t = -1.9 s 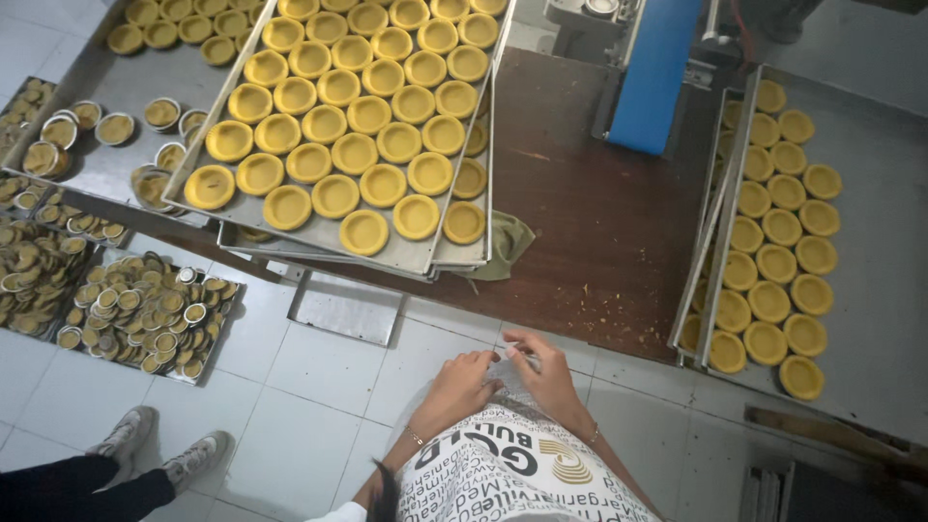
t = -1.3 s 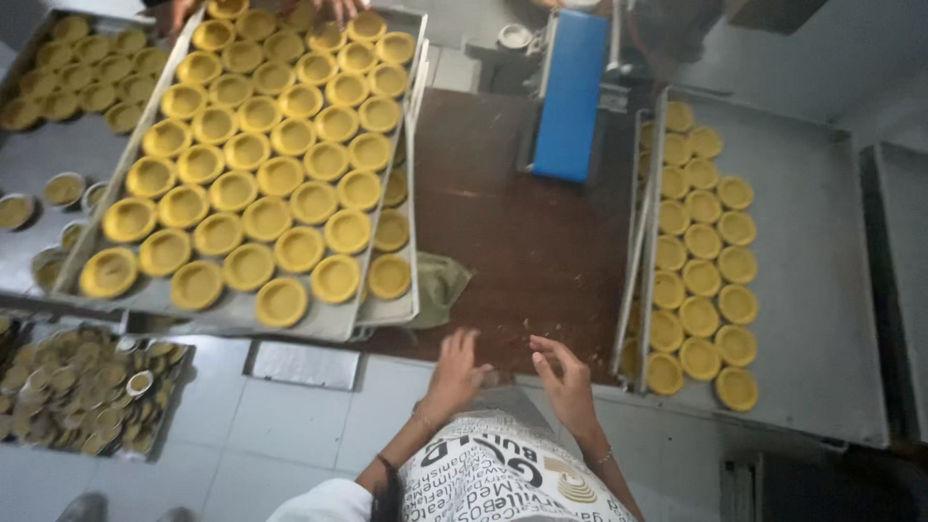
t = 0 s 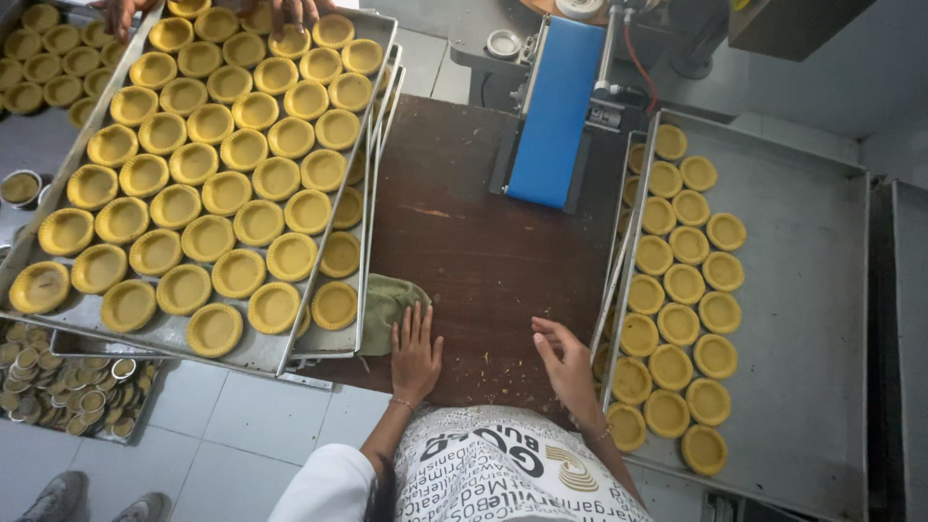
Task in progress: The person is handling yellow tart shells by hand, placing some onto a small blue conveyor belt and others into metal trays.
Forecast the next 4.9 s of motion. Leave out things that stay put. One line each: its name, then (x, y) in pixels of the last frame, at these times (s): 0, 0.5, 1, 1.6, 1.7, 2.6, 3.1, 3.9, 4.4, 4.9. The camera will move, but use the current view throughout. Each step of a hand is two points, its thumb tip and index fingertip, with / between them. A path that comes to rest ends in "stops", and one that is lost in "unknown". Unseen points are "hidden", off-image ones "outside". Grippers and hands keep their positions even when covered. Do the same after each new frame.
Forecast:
left hand: (440, 336)/(431, 307) (441, 336)/(428, 306) (439, 335)/(428, 306) (439, 334)/(428, 305) (440, 335)/(429, 306) (439, 334)/(428, 305) (440, 334)/(428, 306) (445, 327)/(439, 310) (456, 319)/(444, 288) (462, 307)/(443, 270)
right hand: (537, 334)/(532, 318) (528, 330)/(523, 313) (533, 330)/(528, 314) (528, 337)/(521, 323) (532, 336)/(522, 324) (536, 339)/(534, 319) (536, 338)/(532, 320) (549, 333)/(544, 342) (566, 328)/(557, 347) (589, 326)/(598, 314)

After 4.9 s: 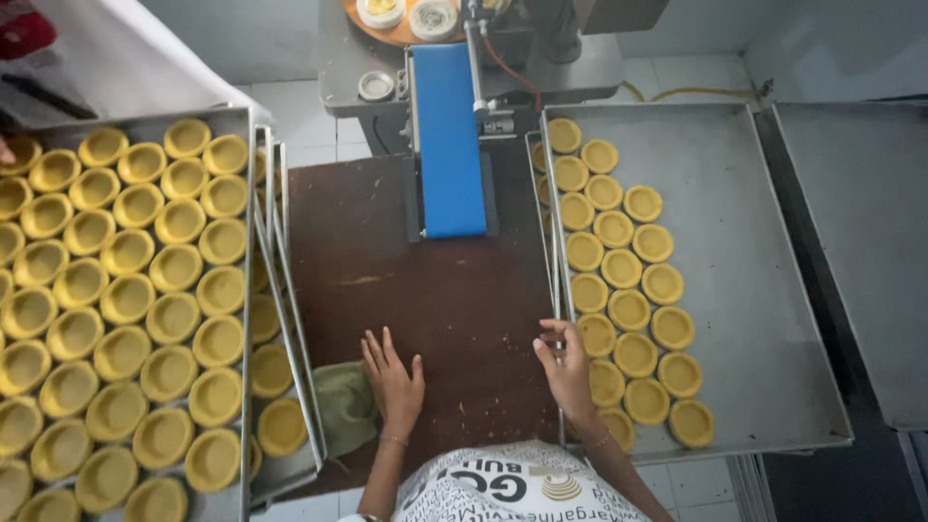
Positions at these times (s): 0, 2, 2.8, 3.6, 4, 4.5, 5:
yellow tart shell: hidden hidden hidden (449, 231) (498, 321) (512, 381) (514, 375)
left hand: (416, 358)/(385, 329) (428, 361)/(400, 340) (425, 348)/(399, 328) (451, 227)/(444, 237) (514, 322)/(500, 300) (531, 387)/(512, 349) (525, 375)/(512, 346)
right hand: (538, 340)/(543, 324) outside (487, 317)/(495, 316) (529, 346)/(524, 340) (482, 344)/(529, 278) (503, 412)/(519, 326) (504, 422)/(518, 336)

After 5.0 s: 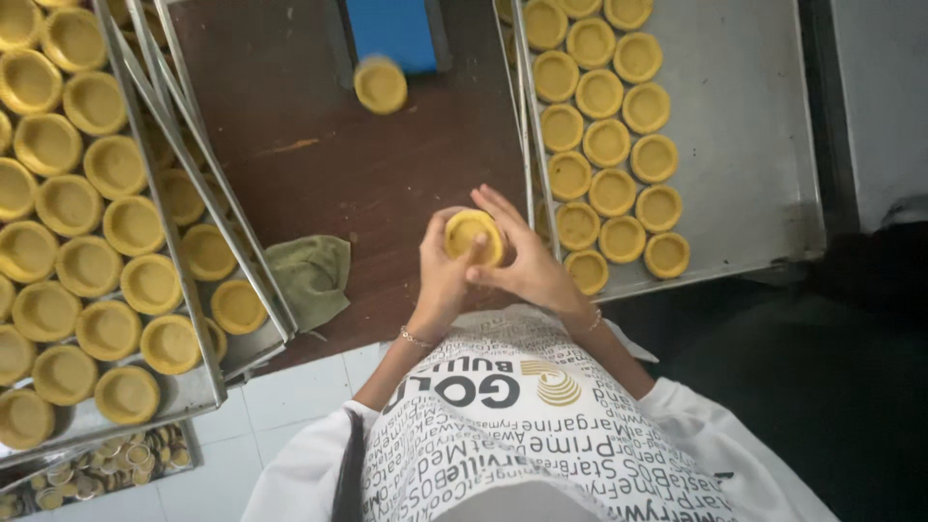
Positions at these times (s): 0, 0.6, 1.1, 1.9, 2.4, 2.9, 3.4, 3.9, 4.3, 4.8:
yellow tart shell: (473, 238) (493, 252) (489, 216) (489, 274) (488, 298) (490, 302) (487, 306) (480, 305) (479, 291) (550, 321)
left hand: (485, 237)/(470, 207) (521, 280)/(517, 242) (488, 229)/(487, 193) (478, 249)/(480, 212) (515, 268)/(503, 234) (520, 276)/(510, 248) (517, 274)/(510, 256) (510, 281)/(508, 253) (503, 271)/(493, 242) (523, 307)/(517, 280)
right hand: (463, 285)/(474, 195) (452, 271)/(457, 194) (542, 166)/(471, 163) (485, 242)/(483, 209) (532, 251)/(470, 205) (569, 226)/(461, 203) (548, 239)/(456, 210) (554, 236)/(453, 212) (535, 231)/(450, 214) (533, 269)/(486, 271)

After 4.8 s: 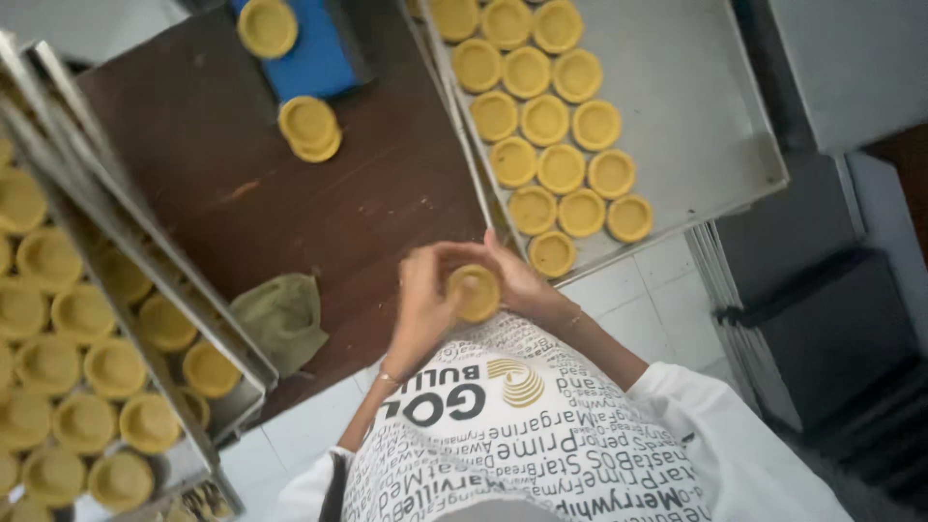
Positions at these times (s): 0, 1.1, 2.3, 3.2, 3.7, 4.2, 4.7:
yellow tart shell: (473, 293) (537, 170) (448, 212) stops
yellow tart shell: (306, 122) (362, 258) (341, 312) (362, 335) (504, 169) (399, 275) (399, 275)
yellow tart shell: (316, 142) (376, 277) (345, 229) (345, 229) (274, 295) (313, 295) (321, 324)
left hand: (486, 277)/(472, 251) (371, 272)/(349, 260) (412, 301)/(393, 271) (427, 307)/(405, 273) (274, 306)/(232, 298) (313, 288)/(312, 278) (377, 305)/(359, 280)
right hand: (491, 234)/(448, 250) (540, 190)/(549, 171) (352, 302)/(355, 245) (387, 291)/(369, 262) (556, 124)/(549, 128) (388, 275)/(392, 235) (310, 322)/(308, 274)

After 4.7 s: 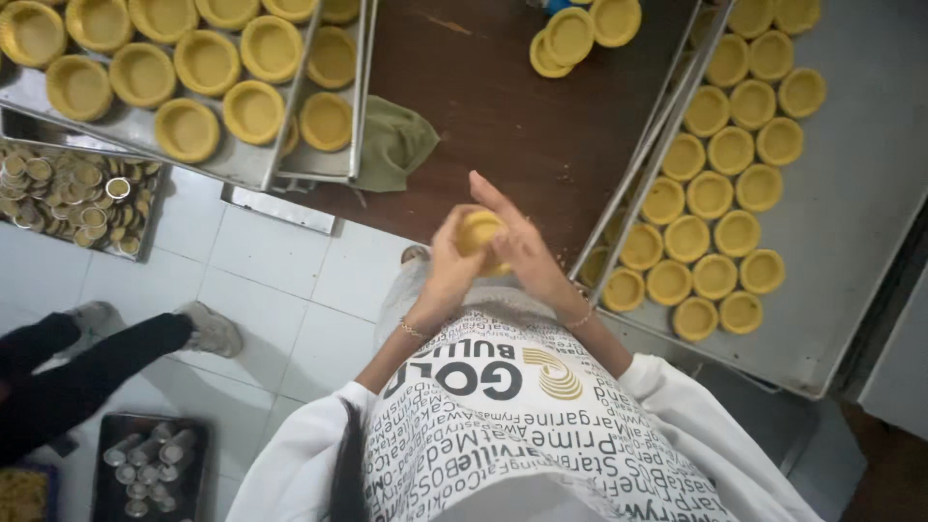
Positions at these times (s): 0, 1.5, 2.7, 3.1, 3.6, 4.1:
yellow tart shell: (483, 241) (699, 108) (830, 52) stops
yellow tart shell: (568, 35) (568, 35) (561, 258) (557, 224) (637, 249) (720, 211)
left hand: (502, 241)/(489, 207) (327, 144)/(291, 131) (551, 279)/(551, 240) (538, 231)/(538, 210) (547, 254)/(546, 225) (455, 173)/(445, 146)
right hand: (491, 236)/(472, 181) (746, 73)/(710, 71) (535, 208)/(532, 141) (514, 243)/(516, 182) (565, 224)/(530, 188) (708, 181)/(693, 181)

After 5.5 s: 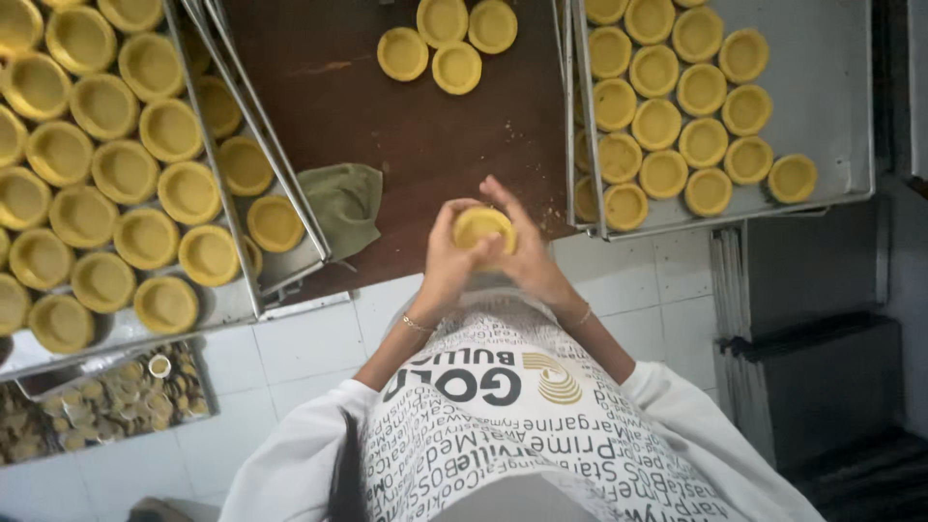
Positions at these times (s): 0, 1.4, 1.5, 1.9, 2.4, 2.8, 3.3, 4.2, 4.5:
yellow tart shell: (483, 233) (735, 212) (721, 220) (864, 298) stops
yellow tart shell: (457, 67) (315, 123) (314, 123) (440, 210) (519, 298) (515, 277) (588, 302) (639, 173) (622, 161)
yellow tart shell: (403, 54) (403, 54) (403, 54) (403, 54) (403, 54) (403, 54) (403, 54) (239, 125) (271, 162)
left hand: (497, 236)/(477, 199) (317, 123)/(290, 145) (320, 124)/(293, 136) (426, 202)/(429, 192) (522, 254)/(525, 240) (520, 253)/(498, 218) (539, 259)/(539, 234) (223, 125)/(171, 127) (281, 162)/(248, 148)
right hand: (474, 261)/(496, 179) (681, 189)/(699, 174) (656, 203)/(674, 184) (548, 238)/(564, 208) (482, 268)/(496, 195) (496, 287)/(504, 206) (524, 246)/(515, 210) (585, 191)/(605, 167) (462, 227)/(455, 218)

